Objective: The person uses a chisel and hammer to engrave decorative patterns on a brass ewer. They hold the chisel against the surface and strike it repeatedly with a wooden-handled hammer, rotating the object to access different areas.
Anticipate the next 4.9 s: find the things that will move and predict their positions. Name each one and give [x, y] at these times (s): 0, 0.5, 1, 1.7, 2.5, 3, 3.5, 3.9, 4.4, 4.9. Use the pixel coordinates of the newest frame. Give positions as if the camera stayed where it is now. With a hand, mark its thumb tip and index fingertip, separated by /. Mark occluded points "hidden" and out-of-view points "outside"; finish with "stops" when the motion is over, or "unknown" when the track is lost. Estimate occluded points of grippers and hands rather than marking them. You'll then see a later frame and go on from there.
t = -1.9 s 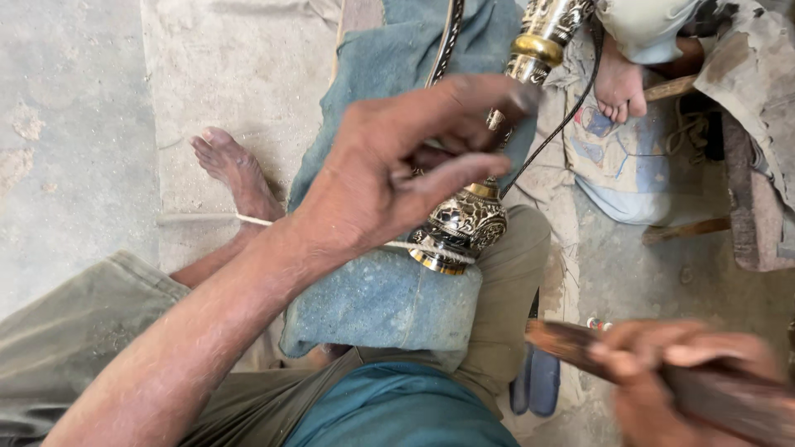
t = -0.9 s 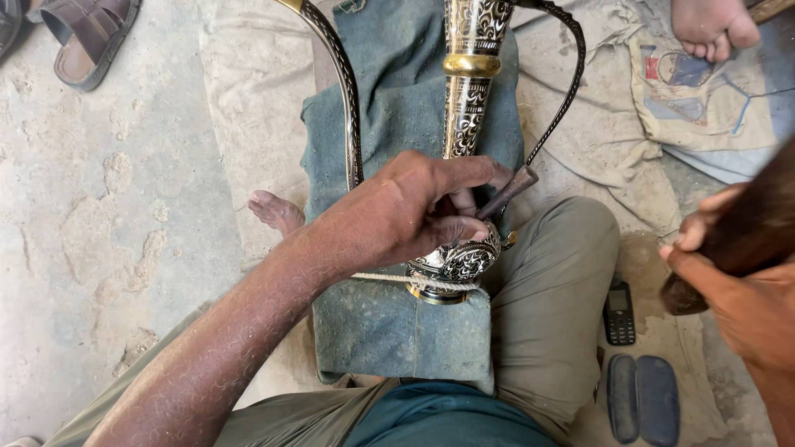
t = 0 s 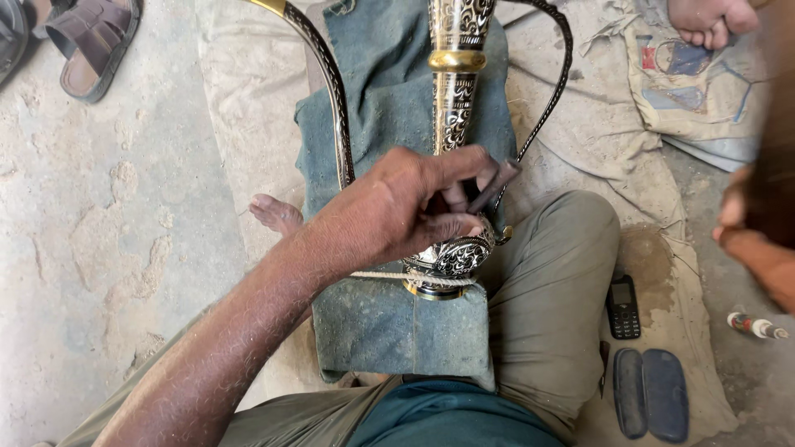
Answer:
dark metal chisel: [489, 190] [488, 190] [491, 192] [495, 194] [487, 206] [454, 172] [429, 193] [434, 200] [408, 189] [416, 178]
flat wooden mallet stick: [778, 161] [755, 198] [695, 169] [648, 214] [658, 207] [763, 253] [778, 89] [675, 81] [762, 37] [604, 45]
left hand: [485, 228]/[487, 181] [478, 234]/[492, 171] [474, 232]/[492, 179] [480, 235]/[503, 180] [481, 242]/[507, 192] [454, 213]/[460, 156] [438, 229]/[431, 173] [442, 236]/[440, 175] [426, 215]/[409, 169] [429, 211]/[417, 160]
right hand: [694, 246]/[696, 215] [685, 240]/[703, 188] [686, 261]/[689, 228] [673, 264]/[687, 244] [684, 252]/[699, 240] [704, 249]/[724, 224] [704, 192]/[698, 160] [725, 197]/[703, 171] [725, 157]/[738, 147] [725, 108]/[681, 64]

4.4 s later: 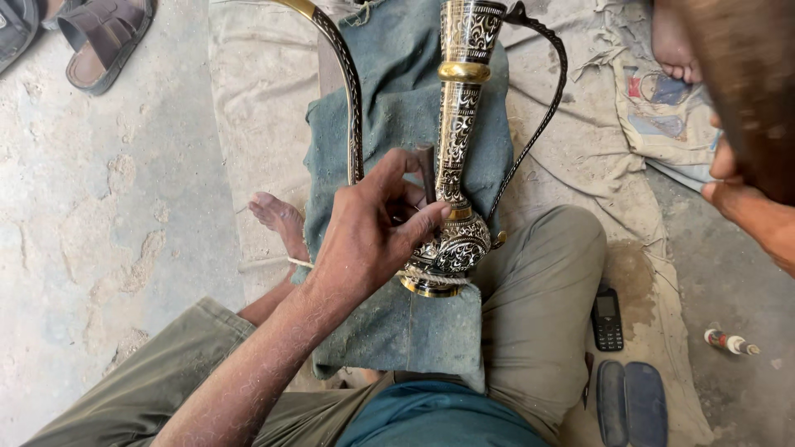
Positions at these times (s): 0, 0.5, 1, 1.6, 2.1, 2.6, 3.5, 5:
dark metal chisel: [430, 184] [437, 175] [437, 176] [433, 175] [434, 174] [436, 173] [430, 169] [428, 141]
flat wooden mallet stick: [745, 75] [612, 67] [592, 81] [589, 63] [661, 35] [658, 23] [591, 60] [766, 81]
left hand: [446, 209]/[432, 166] [448, 207]/[438, 159] [448, 207]/[436, 163] [445, 206]/[431, 162] [445, 206]/[431, 162] [445, 205]/[435, 160] [442, 196]/[427, 165] [438, 183]/[434, 130]
right hand: [712, 180]/[724, 171] [717, 129]/[681, 88] [684, 130]/[647, 80] [694, 115]/[646, 75] [702, 122]/[650, 78] [673, 110]/[645, 43] [701, 138]/[660, 90] [706, 146]/[772, 54]

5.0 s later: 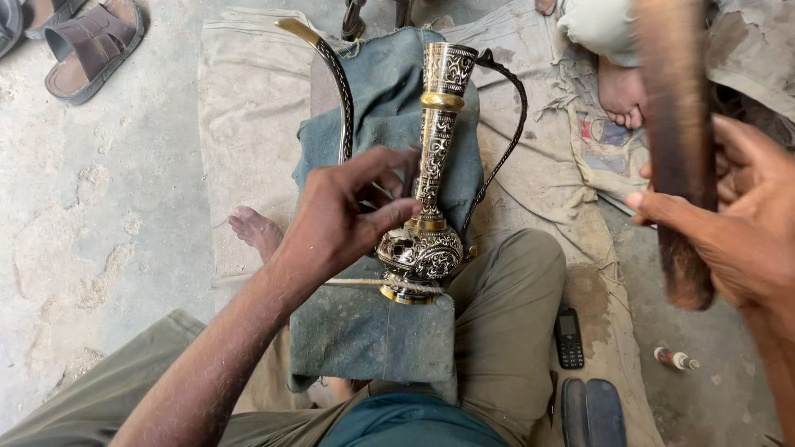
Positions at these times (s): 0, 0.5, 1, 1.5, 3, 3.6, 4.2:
dark metal chisel: [409, 178] [446, 184] [410, 180] [407, 179] [411, 177] stops
flat wooden mallet stick: [678, 143] [685, 192] [615, 75] [512, 64] [519, 115] [620, 31] [561, 139]
left hand: [417, 215]/[414, 168] [442, 220]/[453, 165] [426, 206]/[400, 186] [422, 203]/[401, 182] [423, 204]/[411, 173] [422, 208]/[401, 190] [426, 210]/[416, 176]
right hand: [639, 191]/[680, 122] [619, 267]/[640, 218] [612, 176]/[618, 98] [597, 108]/[564, 52] [606, 141]/[555, 84] [589, 96]/[576, 30] [671, 172]/[633, 125]

